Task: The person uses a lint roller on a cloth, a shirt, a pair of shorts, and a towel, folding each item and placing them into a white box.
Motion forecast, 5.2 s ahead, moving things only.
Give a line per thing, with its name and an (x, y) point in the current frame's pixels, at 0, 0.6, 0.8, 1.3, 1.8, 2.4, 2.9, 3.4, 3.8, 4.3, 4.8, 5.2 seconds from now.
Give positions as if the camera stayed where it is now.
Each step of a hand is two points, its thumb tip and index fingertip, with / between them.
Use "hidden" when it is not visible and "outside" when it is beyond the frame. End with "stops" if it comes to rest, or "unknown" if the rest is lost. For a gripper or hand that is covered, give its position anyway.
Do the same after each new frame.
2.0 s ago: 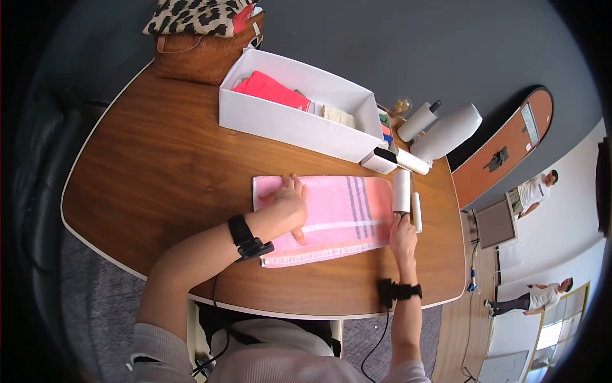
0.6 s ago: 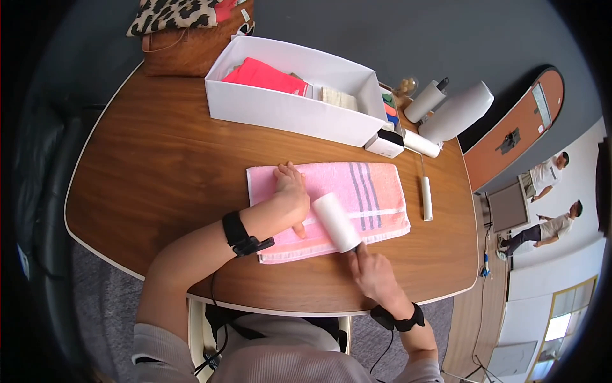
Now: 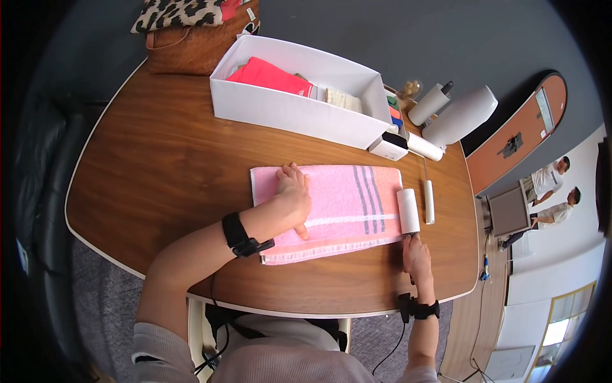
pink striped towel: (328, 212) (328, 212) (328, 212) (328, 212) (329, 215) (361, 149) (352, 230) (321, 250) (330, 227) (320, 224) stops
lint roller with gray handle: (409, 216) (427, 202) (429, 185) (430, 191) stops
left hand: (302, 238)/(301, 175) (297, 238)/(300, 176) (287, 237)/(296, 177) (286, 239)/(297, 185) (265, 245)/(271, 233) (306, 38)/(306, 36) (246, 291)/(248, 283) (241, 303)/(245, 290) (254, 210)/(244, 205) (243, 288)/(234, 259) (252, 269)/(244, 252) (264, 225)/(247, 223)
right hand: (408, 236)/(410, 243) (424, 217)/(427, 225) (426, 198)/(430, 205) (407, 214)/(418, 204) (397, 249)/(395, 235) (473, 129)/(472, 120) (441, 266)/(437, 262) (390, 300)/(386, 295) (415, 237)/(415, 238) (381, 279)/(385, 268) (370, 281)/(375, 263) (361, 277)/(369, 264)

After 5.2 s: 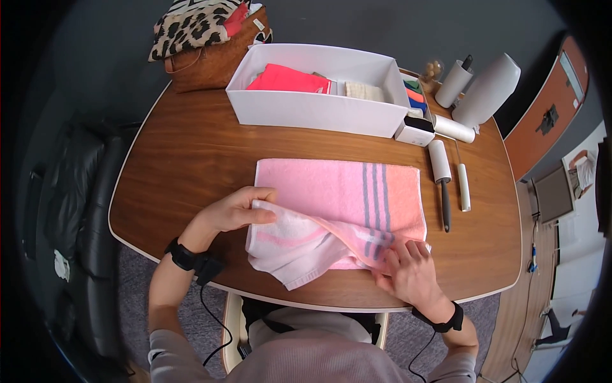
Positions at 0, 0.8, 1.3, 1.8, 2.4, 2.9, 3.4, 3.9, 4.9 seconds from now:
pink striped towel: (338, 216) (343, 169) (332, 177) (333, 178) (338, 203) (338, 208) (341, 211) (341, 209) (339, 217)
left hand: (275, 216)/(260, 215) (260, 99)/(269, 101) (274, 168)/(265, 155) (286, 138)/(276, 142) (259, 93)/(266, 95) (267, 178)/(256, 172) (254, 113)/(267, 122) (266, 145)/(267, 144) (224, 142)/(219, 130)
right hand: (384, 270)/(392, 256) (435, 141)/(430, 137) (396, 175)/(395, 158) (349, 182)/(345, 159) (376, 276)/(368, 262) (419, 184)/(424, 177) (431, 143)/(428, 143) (420, 154)/(418, 149) (470, 168)/(474, 157)

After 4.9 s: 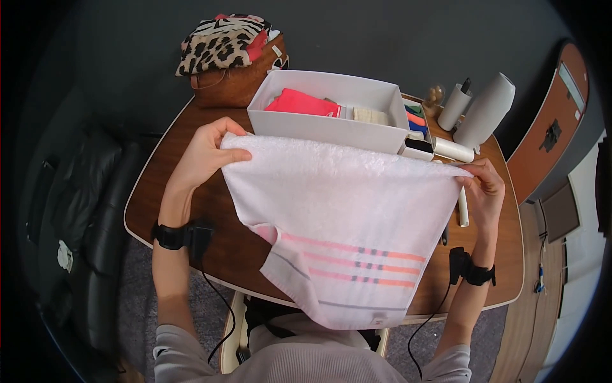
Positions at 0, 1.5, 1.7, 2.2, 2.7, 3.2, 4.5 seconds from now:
pink striped towel: (339, 218) (268, 181) (305, 217) (341, 234) (350, 230) (333, 228) (343, 223)
left hand: (248, 150)/(245, 140) (231, 10)/(230, 10) (351, 105)/(348, 106) (419, 172)/(416, 172) (362, 196)/(370, 176) (284, 189)/(274, 167) (297, 159)/(295, 162)
right hand: (457, 178)/(460, 169) (385, 241)/(373, 236) (379, 298)/(380, 293) (402, 307)/(415, 313) (418, 265)/(427, 250) (412, 232)/(416, 219) (421, 170)/(425, 167)

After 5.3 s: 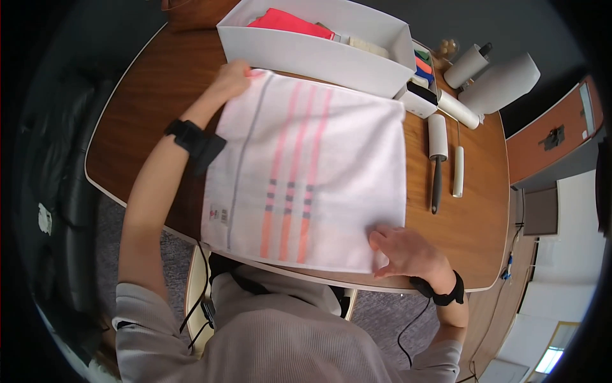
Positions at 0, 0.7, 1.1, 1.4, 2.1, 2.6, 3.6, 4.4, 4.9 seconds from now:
pink striped towel: (309, 172) (294, 172) (295, 176) (295, 177) (317, 175) (315, 181) stops
lint roller with gray handle: (438, 148) (438, 148) (438, 148) (438, 148) (438, 148) (438, 148) (432, 144) (419, 147) (403, 140)
left hand: (247, 79)/(247, 79) (211, 96)/(205, 90) (220, 99)/(212, 82) (224, 131)/(234, 95) (256, 122)/(263, 85) (292, 164)/(315, 102) (359, 222)/(397, 181) (358, 238)/(403, 209) unknown
right hand: (379, 270)/(376, 244) (397, 255)/(401, 253) (398, 256)/(411, 244) (369, 112)/(383, 111) (408, 126)/(424, 124) (373, 168)/(397, 124) (445, 167)/(446, 162) (439, 173)/(436, 175) (423, 163)/(423, 157)

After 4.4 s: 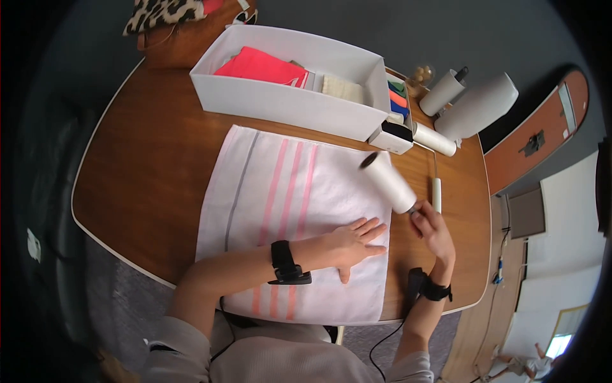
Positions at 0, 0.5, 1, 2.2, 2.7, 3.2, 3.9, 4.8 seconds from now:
lint roller with gray handle: (394, 190) (379, 181) (350, 200) (342, 157) (313, 169) (270, 206) (252, 195) (235, 174)
right hand: (415, 214)/(411, 215) (399, 203)/(399, 195) (383, 221)/(376, 208) (368, 186)/(366, 171) (348, 192)/(341, 180) (315, 218)/(304, 206) (293, 211)/(282, 199) (271, 188)/(264, 176)

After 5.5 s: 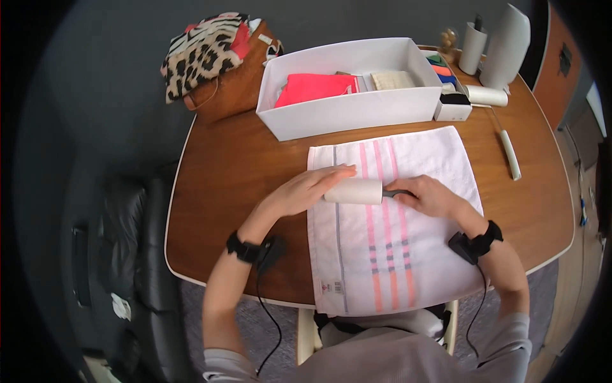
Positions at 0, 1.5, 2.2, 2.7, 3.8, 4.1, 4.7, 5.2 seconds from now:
lint roller with gray handle: (362, 191) (347, 285) (384, 292) (418, 190) (445, 246) (459, 284) (468, 265) (475, 171)
left hand: (337, 174)/(351, 174) (357, 178)/(368, 168) (361, 188)/(371, 165) (379, 176)/(399, 155) (421, 170)/(429, 152) (421, 181)/(432, 152) (428, 167)/(435, 149) (413, 180)/(437, 155)
right hand: (399, 198)/(389, 190) (392, 280)/(393, 268) (422, 284)/(416, 277) (450, 202)/(449, 200) (474, 244)/(472, 242) (486, 269)/(481, 265) (490, 256)/(490, 257) (497, 179)/(497, 188)

